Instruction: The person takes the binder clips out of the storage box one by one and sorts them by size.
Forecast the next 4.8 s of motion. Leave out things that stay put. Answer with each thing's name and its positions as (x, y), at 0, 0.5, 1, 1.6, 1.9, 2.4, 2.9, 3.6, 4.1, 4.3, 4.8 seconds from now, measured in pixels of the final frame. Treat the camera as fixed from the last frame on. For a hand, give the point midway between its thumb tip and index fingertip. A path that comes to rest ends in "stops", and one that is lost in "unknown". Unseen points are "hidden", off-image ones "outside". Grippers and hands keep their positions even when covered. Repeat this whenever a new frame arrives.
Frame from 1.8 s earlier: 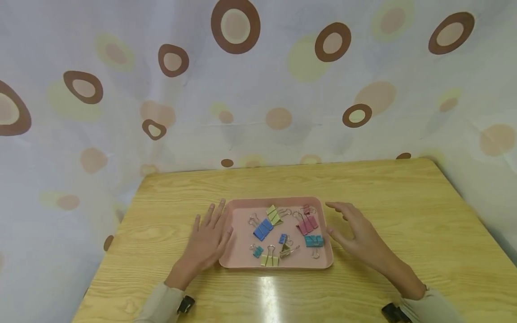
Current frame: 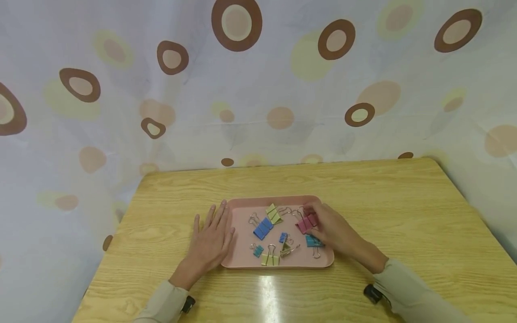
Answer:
large pink binder clip: (307, 223) (305, 226) (305, 224) (318, 212) (329, 204) (338, 200) (346, 197) stops
right hand: (309, 218) (307, 223) (307, 220) (322, 208) (333, 201) (343, 196) (350, 192) (347, 188) (349, 189) (349, 189) (356, 186)

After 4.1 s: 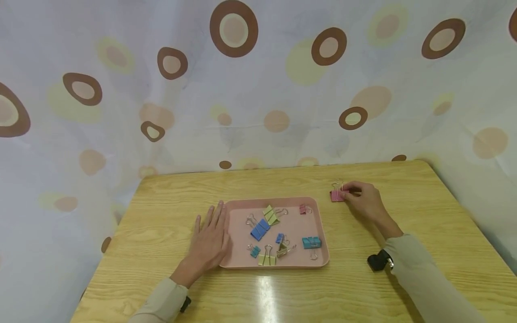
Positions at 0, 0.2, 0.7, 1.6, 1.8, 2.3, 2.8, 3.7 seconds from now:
right hand: (344, 190) (344, 190) (351, 187) (328, 199) (316, 203) (292, 209) (282, 212) (275, 211)

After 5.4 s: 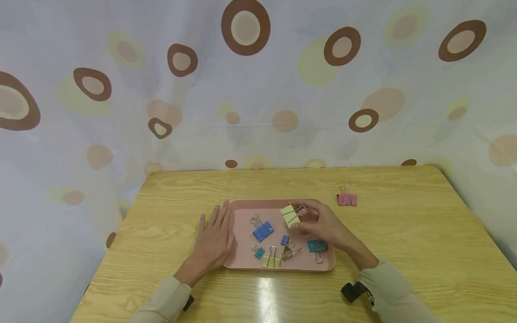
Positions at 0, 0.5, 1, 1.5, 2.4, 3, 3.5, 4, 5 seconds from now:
large yellow binder clip: (290, 215) (297, 220) (309, 215) (321, 211) (348, 212) (370, 205) (377, 196) stops
right hand: (296, 212) (304, 217) (315, 212) (328, 208) (354, 208) (375, 200) (383, 194) stops

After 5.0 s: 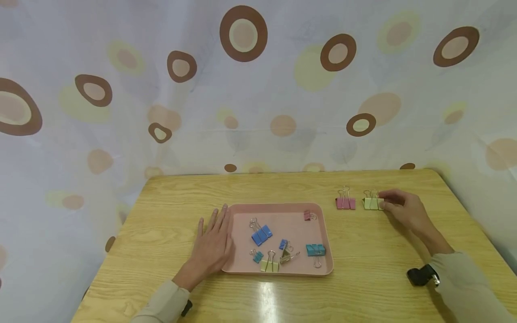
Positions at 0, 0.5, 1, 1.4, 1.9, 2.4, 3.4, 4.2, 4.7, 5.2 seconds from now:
right hand: (380, 197) (382, 194) (362, 201) (348, 207) (329, 212) (304, 220) (272, 225) stops

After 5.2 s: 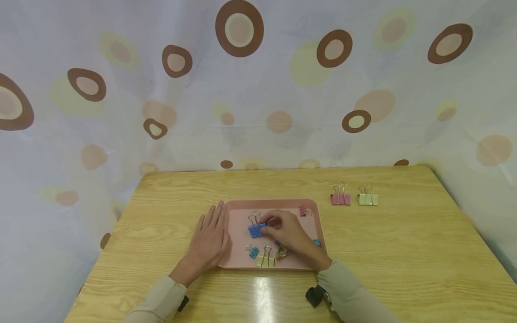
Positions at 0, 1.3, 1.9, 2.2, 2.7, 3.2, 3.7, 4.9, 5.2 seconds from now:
large blue binder clip: (258, 230) (292, 222) (314, 209) (327, 204) (352, 204) (380, 197) (394, 196) stops
right hand: (266, 224) (300, 217) (322, 205) (334, 201) (360, 200) (387, 196) (401, 194) stops

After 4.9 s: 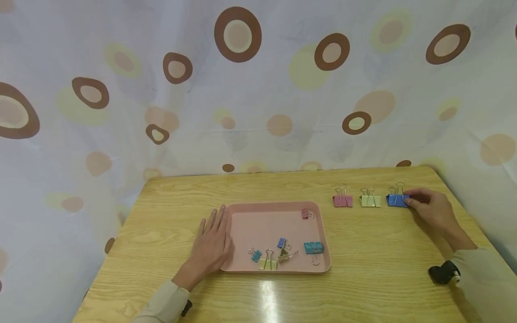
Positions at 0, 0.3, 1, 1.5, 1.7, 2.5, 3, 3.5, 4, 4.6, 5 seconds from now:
large teal binder clip: (313, 249) (313, 249) (313, 249) (313, 249) (313, 249) (313, 249) (313, 249) (313, 247) (312, 249) (315, 238) (319, 232)
right hand: (404, 195) (406, 194) (402, 196) (375, 205) (361, 210) (322, 232) (312, 245) (309, 249) (312, 249) (312, 239) (317, 229)

